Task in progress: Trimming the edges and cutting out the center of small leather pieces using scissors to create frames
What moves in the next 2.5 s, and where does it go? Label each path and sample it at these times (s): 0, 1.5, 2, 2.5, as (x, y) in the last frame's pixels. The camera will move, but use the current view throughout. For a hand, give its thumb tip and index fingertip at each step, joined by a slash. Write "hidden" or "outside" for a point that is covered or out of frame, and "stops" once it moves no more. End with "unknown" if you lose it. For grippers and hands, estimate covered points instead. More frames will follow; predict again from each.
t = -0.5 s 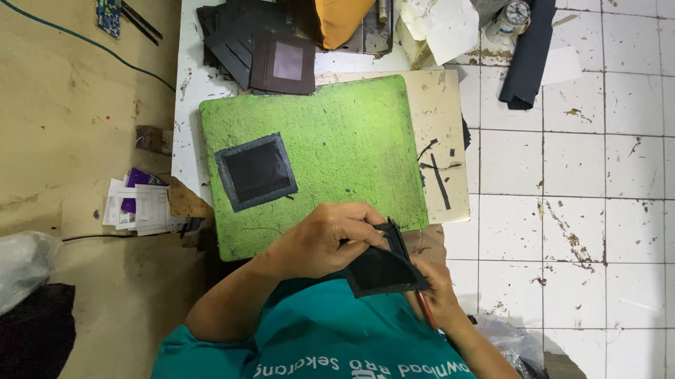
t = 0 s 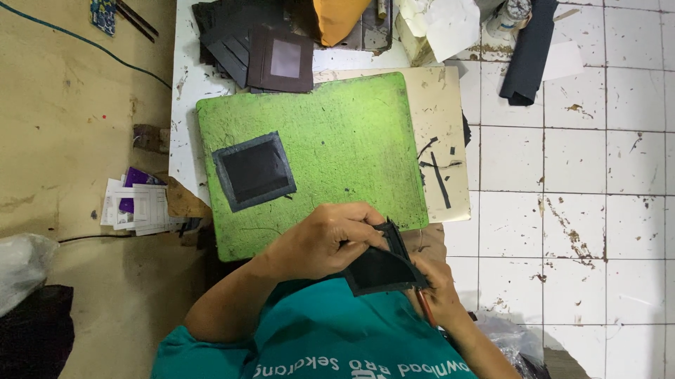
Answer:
black square leather piece: (382, 265) (374, 243) (361, 240) (325, 254)
large black scissors with red handles: (409, 263) (434, 238) (422, 232) (382, 231)
left hand: (373, 237)/(390, 249) (377, 225)/(382, 221) (361, 215)/(363, 213) (307, 228)/(299, 237)
right hand: (396, 277)/(393, 267) (394, 241)/(407, 226) (386, 242)/(401, 223) (357, 246)/(367, 224)

